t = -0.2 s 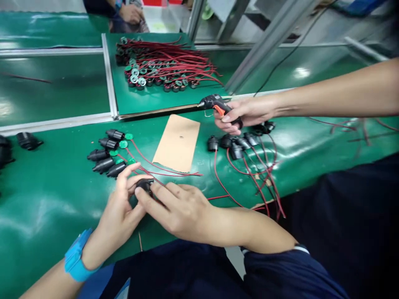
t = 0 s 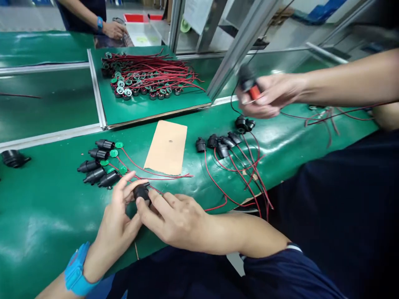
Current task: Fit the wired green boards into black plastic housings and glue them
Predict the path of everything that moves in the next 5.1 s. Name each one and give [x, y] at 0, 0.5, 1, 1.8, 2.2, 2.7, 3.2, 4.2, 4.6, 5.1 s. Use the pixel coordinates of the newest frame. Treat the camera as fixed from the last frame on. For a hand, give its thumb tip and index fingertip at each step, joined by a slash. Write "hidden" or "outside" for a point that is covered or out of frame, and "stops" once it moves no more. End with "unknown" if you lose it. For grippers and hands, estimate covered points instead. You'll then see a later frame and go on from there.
black plastic housing: [142, 194] [205, 151] hidden hidden hidden hidden hidden hidden hidden hidden
brown cardboard sheet: [166, 149] [166, 149] [166, 149] [166, 147] [161, 128] stops
left hand: [144, 203]/[132, 173] [146, 201]/[140, 175] [22, 180]/[24, 180] [116, 180]/[97, 154] [111, 182]/[88, 152] [84, 166]/[73, 142] [79, 166]/[68, 142] [90, 173]/[80, 146] [101, 179]/[88, 148] [40, 157]/[22, 150]
right hand: [149, 207]/[141, 198] [205, 153]/[208, 148] [171, 171]/[170, 161] [176, 168]/[173, 157] [158, 155]/[161, 139] [193, 165]/[205, 138] [196, 145]/[208, 125] [247, 123]/[254, 115] [170, 159]/[168, 157] [141, 172]/[142, 163]

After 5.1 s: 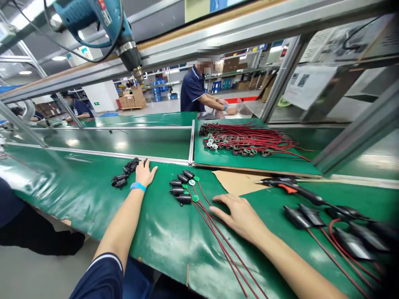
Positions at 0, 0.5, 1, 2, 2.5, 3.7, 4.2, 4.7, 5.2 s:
brown cardboard sheet: [239, 183] [229, 182] [237, 181] stops
black plastic housing: [150, 164] [153, 164] [188, 201] [196, 215] [198, 213] [207, 220] [204, 222] [205, 224] [202, 228]
green board with coil and red wire: hidden hidden hidden [212, 215] [220, 215] [238, 219] [220, 218] [221, 216] [220, 222]
left hand: [155, 167]/[151, 161] [162, 163]/[161, 160] [201, 203]/[197, 203] [214, 222]/[213, 219] [208, 214]/[207, 218] [209, 227]/[216, 214] [212, 232]/[212, 218] [213, 234]/[212, 220] [212, 237]/[213, 223]
right hand: [211, 207]/[213, 202] [228, 177]/[228, 177] [235, 151]/[238, 145] [212, 232]/[206, 204] [209, 216]/[209, 220] [237, 219]/[238, 220] [212, 218]/[210, 214] [223, 218]/[222, 223] [217, 229]/[208, 213]

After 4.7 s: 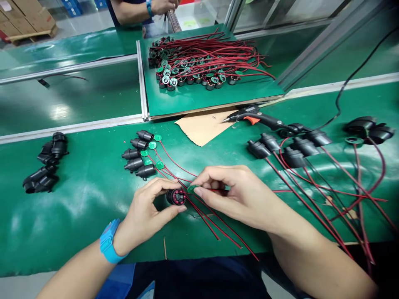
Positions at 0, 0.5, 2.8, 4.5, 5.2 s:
black plastic housing: hidden hidden hidden [155, 180] [177, 203]
green board with coil and red wire: hidden hidden hidden [231, 198] [201, 205]
left hand: [184, 207]/[181, 189] [184, 208]/[182, 193] [72, 156]/[64, 154] [165, 187]/[169, 167] [194, 224]/[189, 201]
right hand: [194, 191]/[192, 196] [187, 204]/[174, 186] [277, 97]/[283, 97] [254, 218]/[232, 201] [200, 201]/[197, 199]

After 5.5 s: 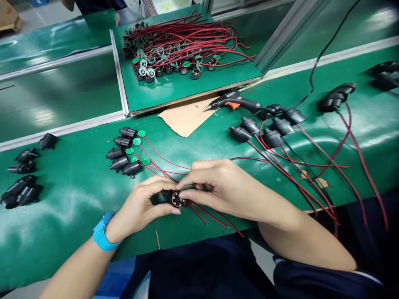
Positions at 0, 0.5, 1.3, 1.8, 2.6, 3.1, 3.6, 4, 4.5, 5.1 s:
black plastic housing: [166, 197] [170, 198] [163, 191] [169, 195] [306, 145] [334, 98] [319, 95] stops
green board with coil and red wire: [181, 196] [179, 183] [174, 185] [179, 184] [354, 164] [344, 103] [313, 104] stops
black plastic housing: [49, 141] [49, 141] [49, 141] [49, 141] hidden hidden hidden [138, 167] [146, 181] [153, 186]
green board with coil and red wire: hidden hidden hidden hidden hidden hidden [195, 69] [166, 96] [154, 183] [186, 188]
left hand: [180, 212]/[181, 191] [178, 212]/[183, 191] [170, 200]/[173, 182] [169, 203]/[176, 189] [83, 139]/[52, 119] unknown
right hand: [182, 195]/[176, 192] [184, 185]/[174, 183] [178, 191]/[163, 178] [170, 201]/[166, 182] [308, 161]/[321, 150] [319, 106]/[342, 97] [210, 72]/[200, 69] [169, 103]/[163, 95] [161, 185]/[142, 181] [167, 187]/[164, 186]

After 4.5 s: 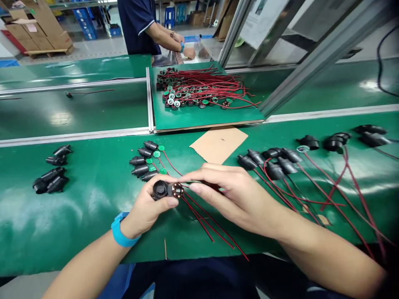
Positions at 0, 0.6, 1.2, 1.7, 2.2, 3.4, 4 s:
black plastic housing: [160, 190] [172, 195] [170, 192] [183, 202] [184, 200] [180, 192] [185, 199]
green board with coil and red wire: [185, 185] [206, 196] [200, 197] [208, 197] [196, 190] [189, 186] [193, 195]
left hand: [178, 200]/[174, 185] [190, 216]/[184, 188] [187, 204]/[177, 187] [195, 221]/[188, 200] [188, 215]/[187, 195] [182, 203]/[184, 188] [183, 208]/[188, 194]
right hand: [190, 188]/[175, 183] [189, 193]/[187, 191] [188, 194]/[185, 191] [193, 203]/[191, 201] [203, 192]/[198, 192] [190, 192]/[183, 187] [183, 206]/[183, 190]

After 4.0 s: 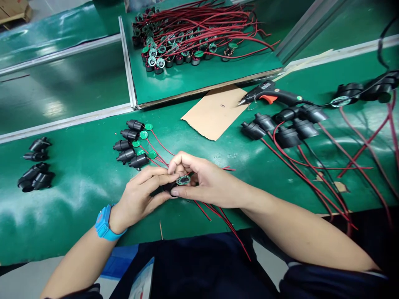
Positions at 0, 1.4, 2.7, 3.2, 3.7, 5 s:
black plastic housing: [171, 188] [239, 168] hidden hidden hidden hidden
green board with coil and red wire: [183, 180] [262, 184] hidden hidden hidden hidden
black plastic housing: hidden hidden [60, 184] [125, 160] [151, 187] [151, 184]
green board with coil and red wire: hidden hidden [195, 58] [191, 102] [183, 194] hidden
left hand: [174, 194]/[178, 179] [172, 196]/[164, 165] [74, 178]/[61, 171] [127, 142]/[142, 133] [178, 203]/[182, 176] [179, 200]/[164, 167]
right hand: [172, 193]/[170, 176] [250, 180]/[252, 167] [202, 59]/[201, 57] unknown

